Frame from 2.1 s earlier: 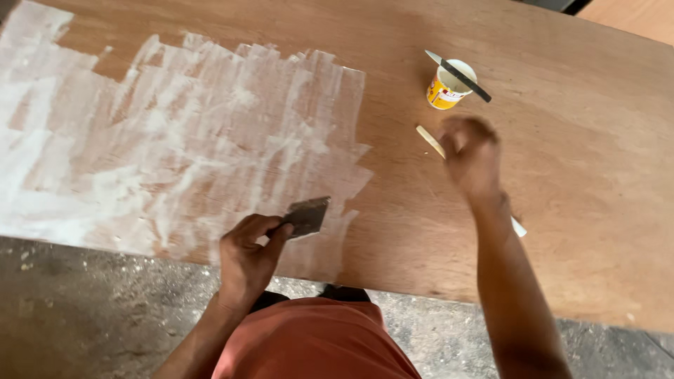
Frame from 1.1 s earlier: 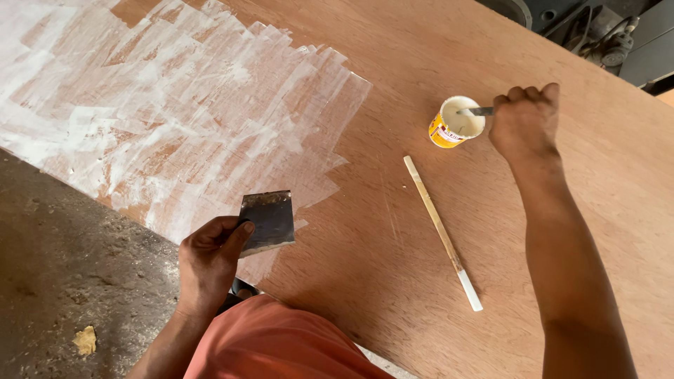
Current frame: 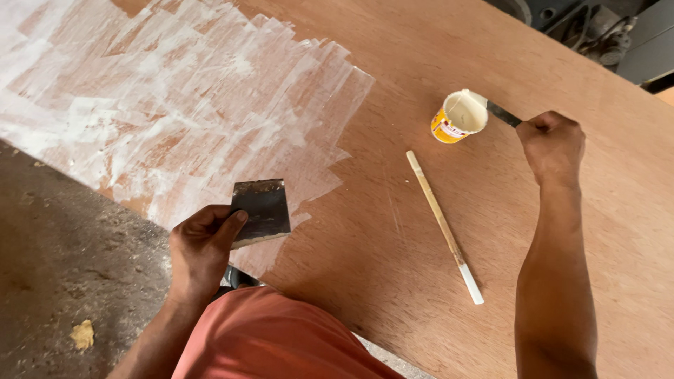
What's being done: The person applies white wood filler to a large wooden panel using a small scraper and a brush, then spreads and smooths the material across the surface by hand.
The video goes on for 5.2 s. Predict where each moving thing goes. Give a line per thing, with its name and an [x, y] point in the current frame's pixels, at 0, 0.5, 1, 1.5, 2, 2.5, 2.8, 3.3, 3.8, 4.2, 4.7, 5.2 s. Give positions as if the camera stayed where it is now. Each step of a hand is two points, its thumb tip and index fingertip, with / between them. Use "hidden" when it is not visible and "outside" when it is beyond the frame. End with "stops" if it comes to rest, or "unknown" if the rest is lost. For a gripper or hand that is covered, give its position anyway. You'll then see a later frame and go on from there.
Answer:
flat dark metal scraper: [260, 212] [248, 211] [255, 208] [266, 214] [307, 237] [373, 161] [395, 121] [254, 205] [143, 165] [112, 195] [105, 179] [164, 159]
black-handled knife: [501, 114] [395, 152] [402, 171] [481, 147] [476, 115] stops
left hand: [240, 215]/[243, 213] [227, 215]/[230, 215] [235, 213]/[238, 214] [246, 219]/[250, 220] [283, 235]/[287, 231] [252, 227]/[252, 204] [121, 198]/[123, 182] [49, 162]/[61, 156] [34, 176]/[39, 172] [30, 161]/[54, 165] stops
right hand: [523, 129]/[524, 132] [402, 160]/[406, 156] [416, 197]/[418, 180] [479, 162]/[473, 152] [380, 202]/[384, 181] [379, 166]/[387, 154] [399, 129]/[401, 121] [258, 212]/[256, 195] [141, 170]/[156, 164] [122, 212]/[107, 188] [126, 187]/[106, 167] [175, 162]/[159, 151]

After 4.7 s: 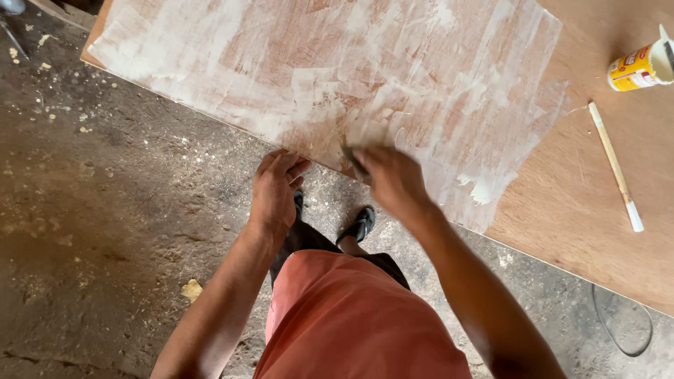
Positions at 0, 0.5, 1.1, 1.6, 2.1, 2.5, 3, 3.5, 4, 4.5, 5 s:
flat dark metal scraper: [356, 163] [432, 140] [443, 207] [352, 172] [320, 140] [370, 135] [347, 86] [350, 83] [423, 102] [477, 137] [502, 181]
left hand: [290, 153]/[296, 148] [290, 155]/[296, 149] [289, 150]/[297, 150] [267, 138]/[289, 141] [263, 136]/[291, 140] [267, 136]/[292, 137] [267, 136]/[294, 136] [262, 134]/[292, 133] [276, 141]/[296, 136] [284, 141]/[301, 136] [333, 188]/[340, 181]
right hand: [381, 169]/[357, 151] [446, 142]/[427, 132] [459, 211]/[436, 199] [368, 185]/[348, 166] [343, 137]/[318, 131] [395, 140]/[372, 131] [369, 108]/[353, 97] [365, 107]/[356, 98] [440, 117]/[418, 99] [489, 146]/[473, 134] [518, 190]/[501, 184]

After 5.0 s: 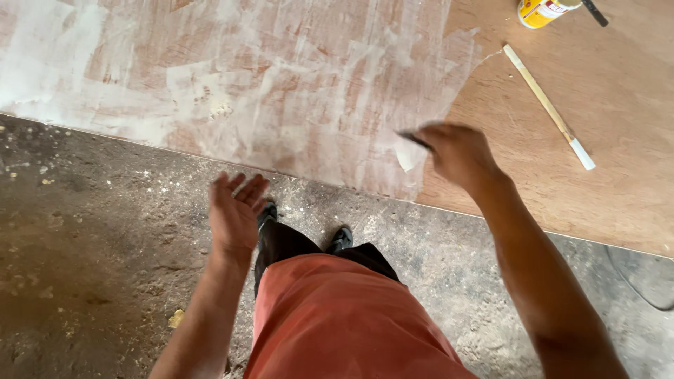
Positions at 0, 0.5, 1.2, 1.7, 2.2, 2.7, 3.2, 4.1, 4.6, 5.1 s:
flat dark metal scraper: [416, 139] [452, 216] [465, 209] [408, 192] [400, 192] [426, 154] [428, 203] [455, 196] [464, 209] [344, 183]
left hand: [220, 177]/[244, 172] [295, 185]/[314, 177] [348, 200]/[358, 194] [346, 200]/[355, 193] [346, 202]/[355, 191] [342, 195]/[355, 188] [343, 199]/[357, 189] [342, 196]/[356, 189] [342, 196]/[355, 191] [283, 192]/[295, 178]
right hand: [433, 145]/[416, 142] [467, 219]/[445, 210] [467, 209]/[453, 200] [418, 201]/[411, 186] [421, 203]/[405, 193] [444, 162]/[419, 152] [436, 213]/[421, 202] [450, 213]/[443, 201] [457, 220]/[452, 206] [355, 197]/[337, 178]

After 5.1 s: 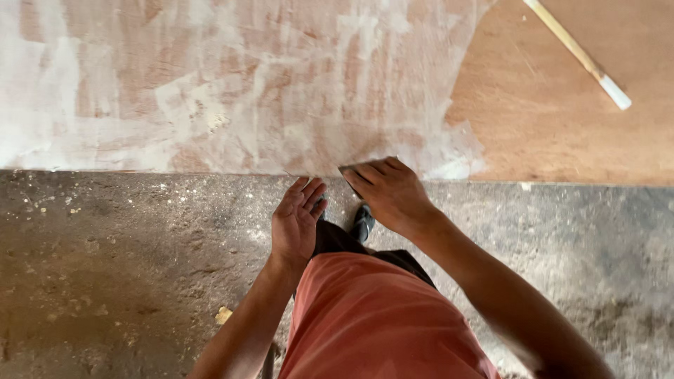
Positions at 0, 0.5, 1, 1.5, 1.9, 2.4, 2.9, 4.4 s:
flat dark metal scraper: [359, 176] [294, 164] [423, 183] [549, 215] [615, 222] [621, 134] [535, 68] [520, 71]
long wooden stick with white ends: [575, 49] [575, 49] [575, 49] [575, 49] [575, 49] [575, 49] [571, 51] [661, 51]
left hand: [298, 195]/[308, 177] [245, 194]/[260, 177] [230, 191]/[245, 208] [499, 227]/[509, 205] [614, 247]/[645, 218] [603, 138]/[599, 139] [522, 70]/[518, 70] [504, 77]/[505, 75]
right hand: [372, 189]/[351, 172] [317, 175]/[288, 169] [436, 184]/[426, 177] [560, 223]/[557, 215] [637, 228]/[617, 220] [660, 136]/outside [575, 62]/[582, 55] [657, 68]/[659, 48]

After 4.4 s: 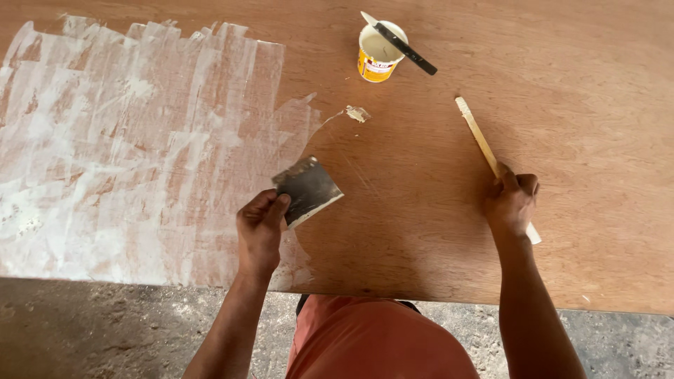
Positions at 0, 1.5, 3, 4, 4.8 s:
flat dark metal scraper: [307, 192] [326, 129] outside outside outside
left hand: [288, 197]/[293, 195] [267, 225]/[253, 206] outside outside outside
right hand: [500, 183]/[498, 165] [349, 138]/[335, 131] outside outside outside

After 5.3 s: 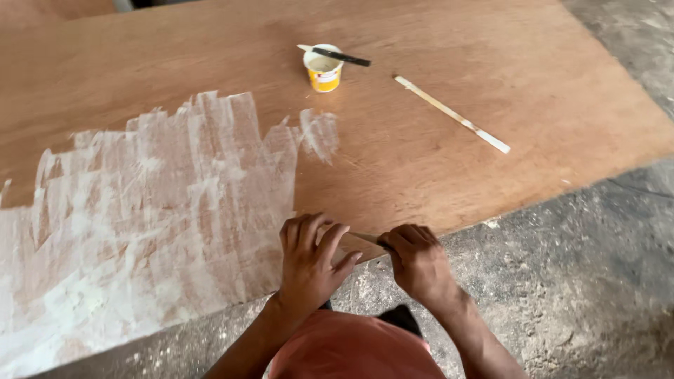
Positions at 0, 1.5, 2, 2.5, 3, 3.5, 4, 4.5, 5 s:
flat dark metal scraper: [370, 239] [326, 228] [322, 232] [327, 217] [322, 217] [319, 215] [323, 212] [343, 201] [359, 193]
black-handled knife: [334, 55] [335, 44] [344, 52] [351, 29] [331, 94] [343, 103] [352, 108] [329, 46] [335, 47]
left hand: [359, 251]/[346, 225] [328, 248]/[323, 253] [325, 253]/[319, 259] [328, 237]/[324, 241] [324, 234]/[319, 240] [321, 233]/[315, 238] [325, 231]/[321, 235] [338, 219]/[335, 218] [347, 208]/[347, 198]
right hand: [387, 247]/[382, 242] [342, 33]/[346, 33] [354, 43]/[360, 39] [372, 21]/[376, 23] [345, 88]/[342, 86] [370, 106]/[363, 104] [379, 113]/[372, 108] [348, 55]/[340, 45] [364, 207]/[348, 196]

